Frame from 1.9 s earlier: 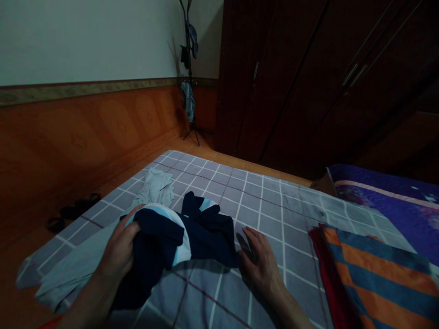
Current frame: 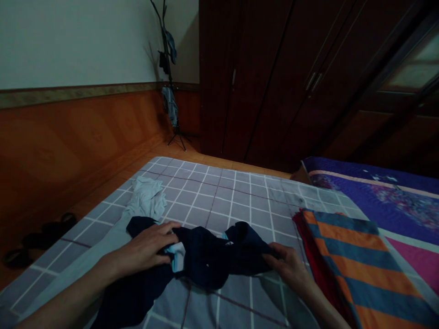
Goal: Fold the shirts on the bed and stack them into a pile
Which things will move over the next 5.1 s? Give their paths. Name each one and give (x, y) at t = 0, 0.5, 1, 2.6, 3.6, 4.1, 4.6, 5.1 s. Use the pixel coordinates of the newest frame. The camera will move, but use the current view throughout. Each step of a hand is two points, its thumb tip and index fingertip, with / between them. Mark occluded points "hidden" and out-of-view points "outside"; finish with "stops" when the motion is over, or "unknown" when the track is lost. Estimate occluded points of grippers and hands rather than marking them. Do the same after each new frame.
navy polo shirt with light blue and white stripes: (199, 256) (247, 273) (237, 215) (227, 248) (224, 226) (228, 225) (226, 225) (229, 223)
left hand: (171, 259)/(180, 247) (160, 278)/(173, 244) (199, 158)/(202, 165) (205, 183)/(201, 186) (202, 173)/(200, 170) (197, 173)/(197, 173) (205, 164)/(204, 164) (203, 163)/(202, 164)

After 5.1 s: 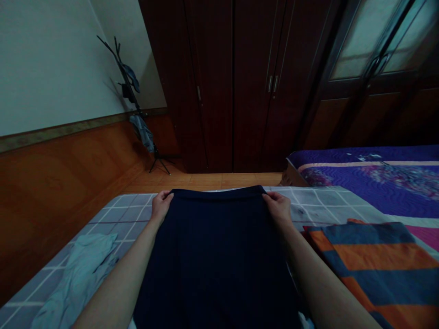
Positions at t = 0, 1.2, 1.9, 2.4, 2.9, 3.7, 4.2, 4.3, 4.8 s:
navy polo shirt with light blue and white stripes: (218, 272) (219, 275) (216, 302) outside outside outside outside outside outside
left hand: (172, 192)/(172, 192) (171, 194)/(170, 195) (126, 310)/(112, 326) outside/(123, 299) outside/(103, 319) unknown
right hand: (263, 194)/(263, 196) (260, 196)/(261, 194) (261, 197)/(260, 193) (258, 213)/(259, 210) outside unknown

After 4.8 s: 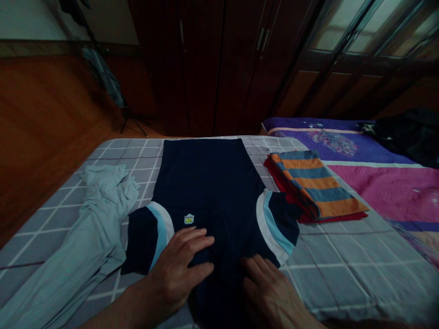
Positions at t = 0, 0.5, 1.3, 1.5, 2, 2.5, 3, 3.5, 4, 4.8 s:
left hand: (193, 264)/(213, 268) (232, 299)/(250, 269) (280, 273)/(284, 272) (276, 273)/(284, 270) (275, 270)/(284, 249) (272, 268)/(283, 251) (275, 260)/(285, 244) (257, 207)/(252, 197) (258, 220)/(263, 205) (254, 220)/(258, 217)
right hand: (249, 294)/(246, 299) (299, 224)/(303, 218) (299, 220)/(298, 222) (290, 216)/(295, 210) (307, 217)/(310, 217) (294, 222)/(300, 232) (298, 217)/(298, 212) (273, 242)/(257, 226) (291, 217)/(282, 202) (292, 243)/(281, 236)

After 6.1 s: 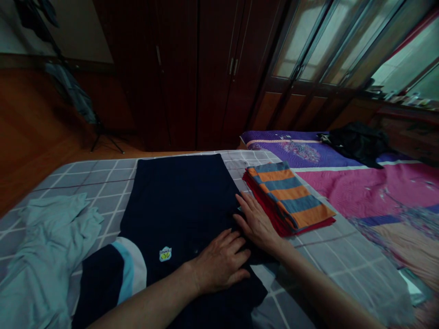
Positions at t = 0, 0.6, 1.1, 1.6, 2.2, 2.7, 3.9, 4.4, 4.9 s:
navy polo shirt with light blue and white stripes: (187, 230) (188, 229) (195, 227) (200, 221) (201, 219) (201, 220) (201, 220) (199, 217) (199, 217)
left hand: (249, 278)/(251, 254) (248, 267)/(245, 259) (84, 256)/(86, 267) (89, 271)/(86, 277) (99, 286)/(59, 263) (85, 275)/(83, 284) (111, 242)/(126, 229) (120, 235)/(132, 230) (117, 247)/(112, 259)
right hand: (237, 215)/(236, 197) (216, 217)/(217, 198) outside/(128, 289) outside/(122, 299) outside/(119, 303) outside/(119, 305) (152, 312)/(129, 300) (150, 301)/(141, 314) (146, 306)/(140, 313)

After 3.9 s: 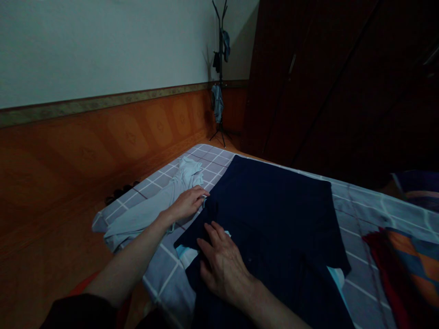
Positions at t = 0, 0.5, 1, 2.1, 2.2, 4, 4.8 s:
navy polo shirt with light blue and white stripes: (269, 238) (268, 234) (267, 233) (254, 244) (253, 246) (259, 244) (259, 226)
left hand: (203, 200)/(212, 198) (207, 200)/(214, 201) (203, 206)/(199, 210) (203, 245)/(216, 228) (203, 243)/(215, 225) (172, 245)/(197, 253) (200, 222)/(204, 232)
right hand: (204, 265)/(197, 242) (205, 257)/(198, 258) (203, 257)/(198, 257) (322, 320)/(324, 289) (318, 319)/(328, 287) outside/(271, 328) (334, 326)/(308, 322)

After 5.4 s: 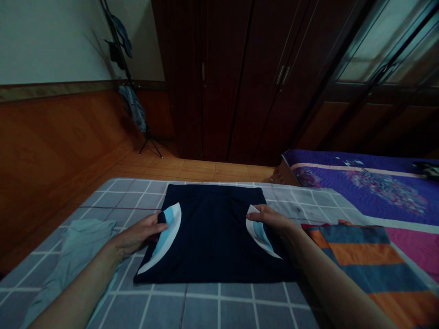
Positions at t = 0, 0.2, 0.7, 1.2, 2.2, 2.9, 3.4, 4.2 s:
navy polo shirt with light blue and white stripes: (214, 233) (214, 234) (213, 236) (210, 321) (207, 320) (210, 310) (211, 312) (211, 308)
left hand: (168, 227)/(174, 220) (170, 223)/(175, 215) (154, 279)/(154, 243) unknown
right hand: (247, 218)/(254, 220) (248, 211)/(252, 215) (288, 277)/(281, 253) outside (237, 248)/(236, 250) (237, 242)/(237, 224) (236, 243)/(233, 238) (243, 258)/(234, 257)

